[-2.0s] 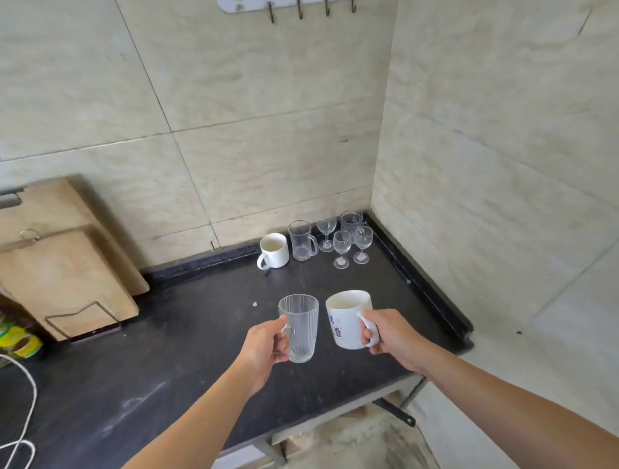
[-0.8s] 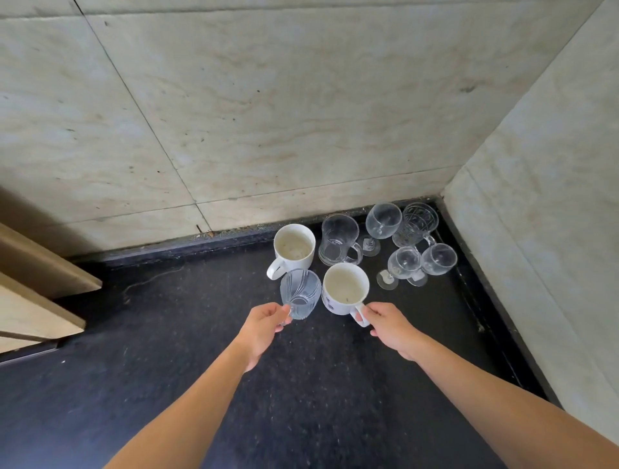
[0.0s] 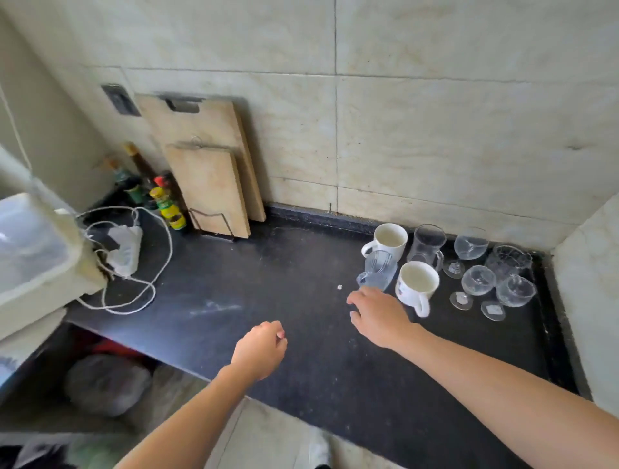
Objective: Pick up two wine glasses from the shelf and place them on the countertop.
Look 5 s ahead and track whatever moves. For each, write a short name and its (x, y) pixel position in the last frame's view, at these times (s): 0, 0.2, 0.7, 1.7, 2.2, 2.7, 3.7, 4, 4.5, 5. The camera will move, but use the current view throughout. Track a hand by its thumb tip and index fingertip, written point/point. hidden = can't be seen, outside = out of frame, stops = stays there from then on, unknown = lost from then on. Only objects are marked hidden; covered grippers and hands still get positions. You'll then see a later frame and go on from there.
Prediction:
left hand: (281, 334)/(281, 335) (199, 401)/(200, 398) outside unknown
right hand: (351, 306)/(349, 297) (274, 348)/(270, 335) outside unknown

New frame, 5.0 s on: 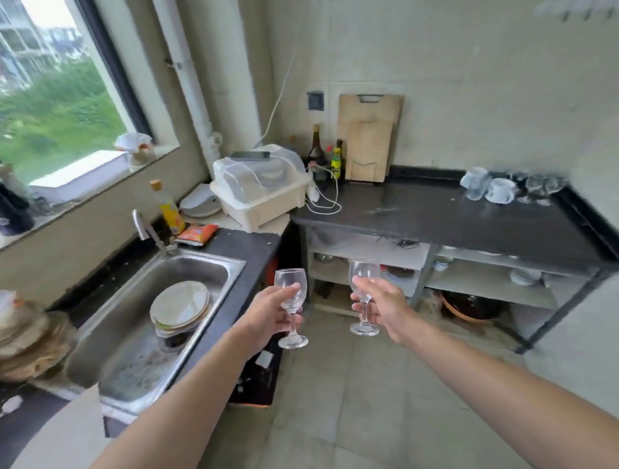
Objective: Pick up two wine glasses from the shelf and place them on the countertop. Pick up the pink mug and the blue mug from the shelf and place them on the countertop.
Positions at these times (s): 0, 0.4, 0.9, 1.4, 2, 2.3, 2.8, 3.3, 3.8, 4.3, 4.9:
small clear wine glass: (291, 305) (392, 244) (470, 208) (517, 191) (536, 183) (539, 189) (537, 194) (537, 194) (537, 194) hidden hidden
small clear wine glass: (365, 295) (459, 251) (534, 220) (575, 194) (576, 190) (565, 192) (563, 195) (563, 196) (563, 196) hidden hidden
left hand: (300, 287)/(299, 295) (403, 232)/(398, 241) (483, 196)/(476, 208) (529, 180)/(521, 190) (548, 178)/(535, 184) (545, 191)/(539, 188) (542, 197)/(536, 192) (516, 196)/(511, 197) (469, 223)/(461, 225) (412, 337)/(400, 341) outside
right hand: (353, 279)/(356, 285) (451, 237)/(449, 247) (530, 208)/(527, 218) (568, 184)/(567, 193) (565, 188)/(577, 189) (555, 194)/(566, 193) (555, 199)/(565, 196) (544, 201)/(541, 202) (484, 211)/(474, 211) (408, 294)/(390, 291) (236, 432)/(215, 431)

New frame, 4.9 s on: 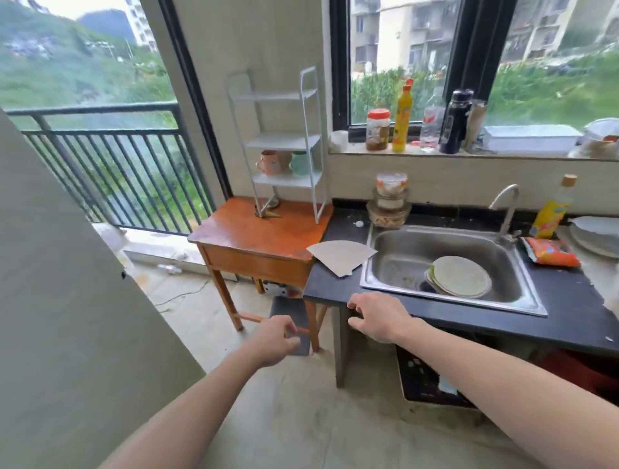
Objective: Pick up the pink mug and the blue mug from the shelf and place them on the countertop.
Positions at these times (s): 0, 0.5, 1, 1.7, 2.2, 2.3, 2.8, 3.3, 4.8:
pink mug: (270, 162) (270, 162) (270, 162) (271, 166) (272, 170) (270, 170) (257, 191) (294, 224) outside
blue-green mug: (301, 163) (301, 163) (301, 163) (296, 167) (296, 171) (295, 172) (288, 190) (314, 229) hidden
left hand: (300, 337)/(297, 334) (255, 253)/(253, 254) (232, 198)/(231, 199) (260, 165)/(261, 157) (264, 160)/(263, 167) (263, 168)/(262, 169) (246, 184)/(243, 183) (278, 211)/(281, 214) outside
right hand: (347, 317)/(348, 305) (290, 231)/(291, 225) (267, 190)/(272, 187) (289, 164)/(286, 165) (295, 163)/(293, 168) (295, 165)/(293, 171) (292, 182)/(287, 188) (319, 219)/(312, 221) unknown

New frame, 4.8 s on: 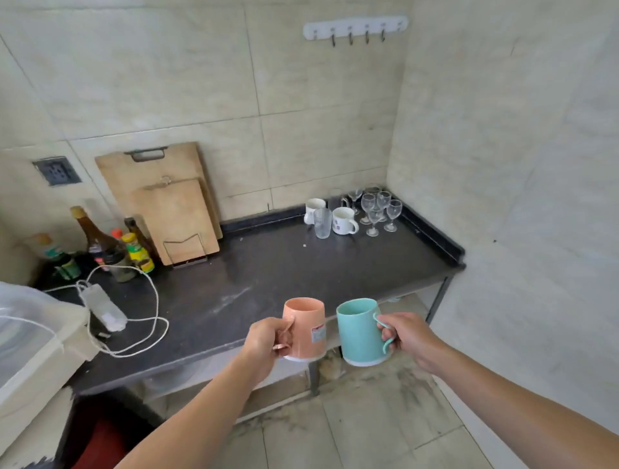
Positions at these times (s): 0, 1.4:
pink mug: (304, 329) (333, 215)
blue-green mug: (362, 332) (353, 214)
left hand: (289, 328)/(283, 335) (326, 234)/(327, 237)
right hand: (378, 319)/(380, 330) (362, 230)/(362, 234)

